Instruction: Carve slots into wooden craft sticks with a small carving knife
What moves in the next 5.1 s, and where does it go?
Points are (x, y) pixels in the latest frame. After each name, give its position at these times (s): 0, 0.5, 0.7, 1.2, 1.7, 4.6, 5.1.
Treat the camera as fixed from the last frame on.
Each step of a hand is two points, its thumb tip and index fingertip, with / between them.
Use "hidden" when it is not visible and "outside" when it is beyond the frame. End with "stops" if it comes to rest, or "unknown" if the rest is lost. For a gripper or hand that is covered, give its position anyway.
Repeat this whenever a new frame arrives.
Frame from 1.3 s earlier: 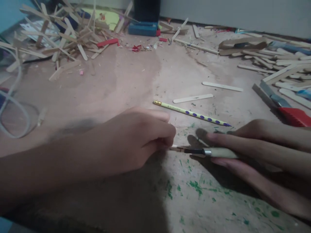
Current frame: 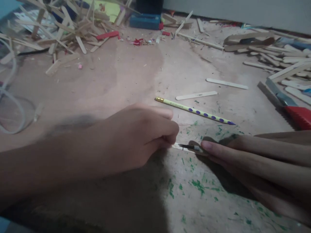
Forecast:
right hand: (220, 161)/(199, 154) (220, 152)/(196, 149) (221, 153)/(194, 150) (222, 186)/(214, 160) (208, 181)/(197, 154) (210, 153)/(192, 144) (209, 159)/(195, 146)

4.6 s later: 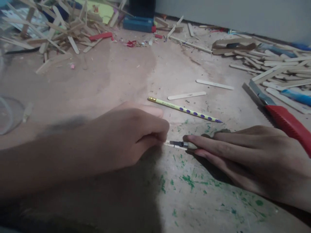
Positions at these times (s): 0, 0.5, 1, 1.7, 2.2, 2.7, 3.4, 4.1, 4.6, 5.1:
small carving knife with wooden handle: (190, 145) (190, 145) (195, 141) (193, 145) (193, 145) (191, 145) (189, 144) stops
left hand: (152, 134)/(154, 150) (150, 134)/(153, 150) (152, 131)/(153, 150) (150, 131)/(154, 151) (151, 133)/(153, 150) (153, 134)/(158, 149) (157, 132)/(158, 144) (152, 130)/(153, 146) (152, 132)/(153, 148) (150, 132)/(151, 148)
right hand: (198, 150)/(183, 142) (198, 155)/(186, 144) (207, 143)/(192, 140) (213, 172)/(203, 150) (216, 147)/(192, 145) (206, 148)/(190, 143) (205, 151)/(190, 143) (204, 149)/(188, 142) (203, 149)/(191, 145) (204, 148)/(190, 144)

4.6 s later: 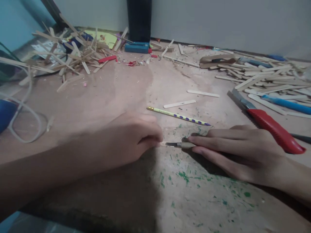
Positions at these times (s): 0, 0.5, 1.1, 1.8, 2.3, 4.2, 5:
right hand: (194, 149)/(185, 145) (196, 148)/(185, 145) (192, 149)/(184, 145) (194, 150)/(182, 145) (196, 148)/(183, 144) (213, 154)/(185, 142) (207, 153)/(188, 146)

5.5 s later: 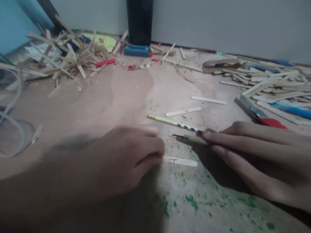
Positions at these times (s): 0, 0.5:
small carving knife with wooden handle: (190, 147) (186, 136)

